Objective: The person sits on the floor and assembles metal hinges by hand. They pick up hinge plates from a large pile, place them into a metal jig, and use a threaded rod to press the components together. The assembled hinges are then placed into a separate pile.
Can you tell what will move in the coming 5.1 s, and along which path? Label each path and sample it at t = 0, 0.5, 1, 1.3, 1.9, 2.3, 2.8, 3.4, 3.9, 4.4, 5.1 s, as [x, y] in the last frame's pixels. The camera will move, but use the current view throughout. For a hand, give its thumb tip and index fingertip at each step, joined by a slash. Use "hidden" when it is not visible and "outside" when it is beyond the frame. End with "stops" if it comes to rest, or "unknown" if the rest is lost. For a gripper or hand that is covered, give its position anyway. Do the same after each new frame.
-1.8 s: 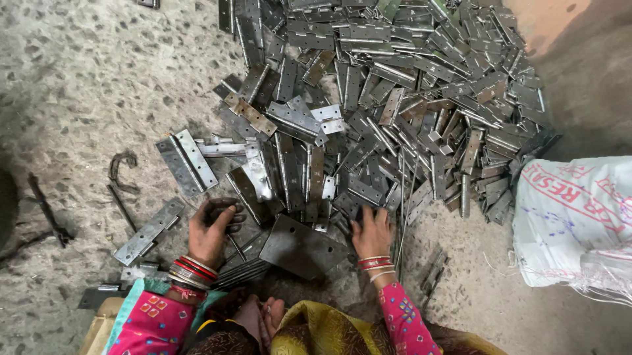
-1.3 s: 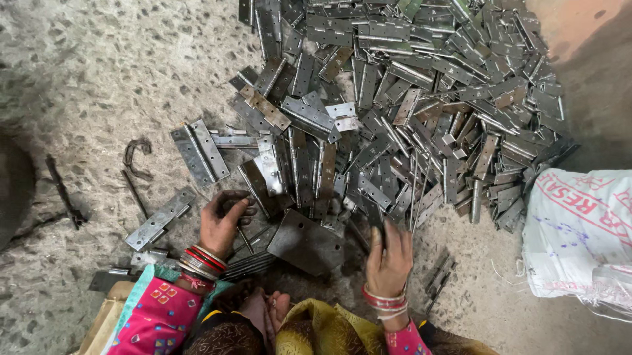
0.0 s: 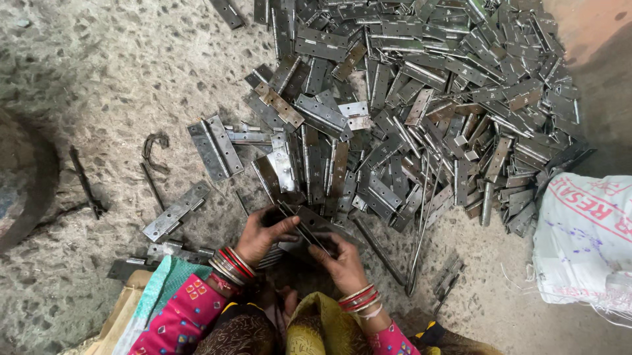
bunch of steel hinges: [306, 229] [308, 229] [269, 220] [264, 222] [266, 221] [263, 221] [263, 220] [203, 194] [197, 194] [245, 204] [262, 212]
brownish steel hinge: [338, 168] [338, 168] [338, 159] [336, 162] [301, 222] [302, 227] [302, 226] [297, 241] [297, 229] [293, 208] hidden
left hand: [294, 221]/[294, 214] [290, 217]/[296, 213] [275, 209]/[281, 203] [273, 211]/[278, 208] [281, 211]/[279, 205] [279, 213]/[275, 199] [279, 211]/[276, 199] [200, 172]/[206, 171] [193, 171]/[197, 169] [236, 180]/[255, 182] [265, 198]/[268, 190]
right hand: [312, 250]/[312, 237] [333, 236]/[320, 239] [328, 177]/[352, 171] [340, 173]/[346, 175] [304, 239]/[313, 225] [319, 226]/[316, 232] [318, 226]/[314, 231] [311, 237]/[315, 232] [317, 237]/[318, 236] [320, 222]/[318, 218] [308, 187]/[332, 180]

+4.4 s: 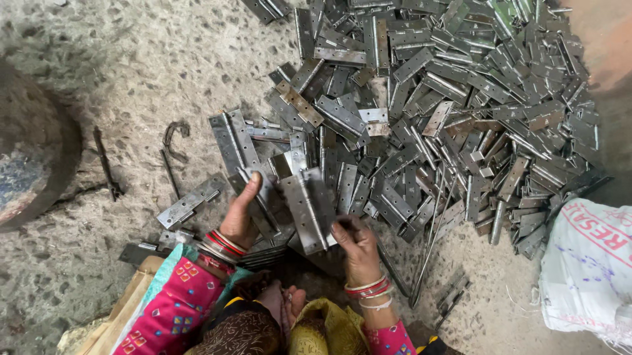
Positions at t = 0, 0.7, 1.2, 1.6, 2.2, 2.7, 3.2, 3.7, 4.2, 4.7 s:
bunch of steel hinges: [263, 202] [278, 211] [270, 209] [261, 211] [267, 211] [278, 215] [280, 214] [266, 212] [262, 209] [261, 209]
dark steel hinge: [329, 170] [330, 172] [366, 193] [309, 218] [314, 220] [301, 206] [283, 206] hidden hidden hidden
shiny steel hinge: [297, 158] [297, 158] [297, 158] [297, 158] [297, 158] [297, 158] [297, 158] [297, 159] [319, 162] hidden
left hand: [256, 177]/[275, 181] [283, 197]/[285, 189] [276, 195]/[271, 195] [270, 194]/[267, 194] [277, 202]/[282, 200] [285, 201]/[287, 190] [285, 199]/[283, 188] [279, 199]/[279, 190] [269, 190]/[271, 188] [270, 194]/[274, 192]
right hand: [336, 226]/[334, 222] [324, 188]/[349, 184] [357, 206]/[367, 195] [316, 241]/[329, 218] [318, 236]/[331, 229] [300, 216]/[308, 211] [287, 219]/[292, 207] [298, 174]/[318, 171] [331, 172]/[331, 164] [298, 186]/[311, 173]

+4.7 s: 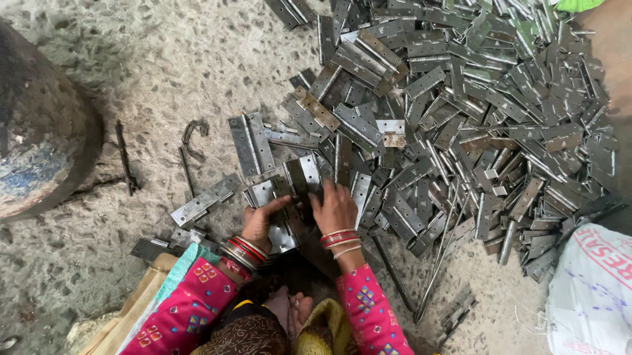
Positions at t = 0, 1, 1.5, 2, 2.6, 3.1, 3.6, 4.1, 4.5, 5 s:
dark steel hinge: [295, 179] [295, 179] [295, 179] [295, 179] [294, 208] [284, 195] hidden hidden hidden hidden
dark rusty steel hinge: hidden hidden hidden hidden [296, 173] [296, 173] [298, 180] [352, 207] [326, 240] [332, 235]
left hand: [286, 199]/[289, 197] [280, 199]/[287, 198] [281, 200]/[288, 200] [284, 196]/[286, 195] [285, 203]/[287, 197] [288, 200]/[290, 191] [276, 194]/[277, 193] [272, 198]/[276, 196] [275, 199]/[276, 195] [282, 196]/[283, 197]
right hand: [313, 193]/[326, 181] [328, 184]/[333, 179] [311, 193]/[331, 182] [332, 183]/[335, 187] [310, 198]/[316, 193] [303, 204]/[307, 194] [297, 201]/[312, 184] [350, 222]/[360, 204] [332, 257]/[340, 234] [332, 251]/[349, 243]

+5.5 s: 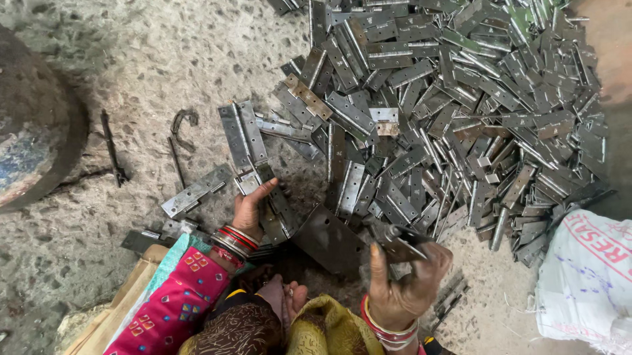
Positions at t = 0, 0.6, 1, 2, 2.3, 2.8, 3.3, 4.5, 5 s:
thick threaded steel bolt: [392, 263] [392, 263] [392, 263] [392, 263] [392, 263] [392, 263] [392, 263] [400, 251] [490, 338]
dark rusty steel hinge: [397, 243] [348, 231] [326, 235] [339, 225] [386, 236] [336, 232] [338, 241] [340, 235] [340, 235]
right hand: [368, 244]/[387, 243] [347, 240]/[356, 234] [329, 250]/[334, 236] [339, 239]/[343, 231] [375, 275]/[391, 253] [339, 244]/[351, 227] [353, 238]/[356, 237] [401, 271]/[418, 261] [414, 289]/[412, 280]

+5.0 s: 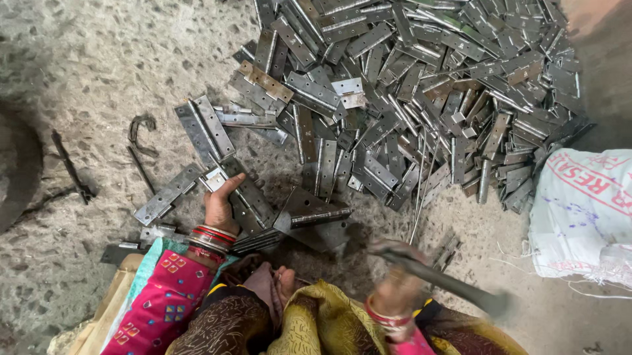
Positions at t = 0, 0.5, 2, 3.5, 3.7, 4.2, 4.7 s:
thick threaded steel bolt: [449, 283] [363, 217] [353, 222] [353, 222] hidden hidden hidden
brown steel hinge: [305, 134] [305, 134] [305, 134] [300, 205] [321, 194] hidden hidden
left hand: [238, 178]/[237, 174] [238, 176]/[237, 172] [247, 175]/[247, 172] [237, 170]/[239, 168] [239, 170]/[238, 164] [246, 177]/[250, 171] [243, 172]/[247, 168]
right hand: [387, 251]/[387, 243] [362, 244]/[374, 250] [277, 166]/[293, 169] [318, 220]/[316, 205] [323, 203]/[329, 196] [314, 166]/[326, 166] [315, 170]/[330, 166]

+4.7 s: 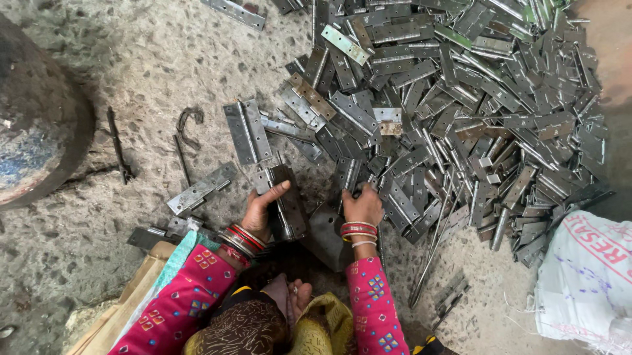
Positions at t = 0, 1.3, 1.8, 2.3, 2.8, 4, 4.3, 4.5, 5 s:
thick threaded steel bolt: hidden [376, 246] [439, 229] [373, 251] [350, 255] [412, 256] [378, 246] [413, 253] [385, 254]
bunch of steel hinges: [281, 202] [359, 238] [360, 240] [355, 244] [357, 243] [359, 255] [359, 249] [359, 250] [359, 255]
left hand: [284, 186]/[286, 181] [370, 258]/[360, 218] [367, 259]/[361, 221] [367, 261]/[359, 224] [367, 265]/[361, 227] stops
right hand: [345, 192]/[360, 189] [378, 275]/[389, 262] [436, 271]/[426, 268] [389, 298]/[386, 289] [366, 295]/[365, 288] [424, 305]/[414, 296] [388, 281]/[382, 283] [425, 305]/[415, 297] [405, 297]/[398, 298]

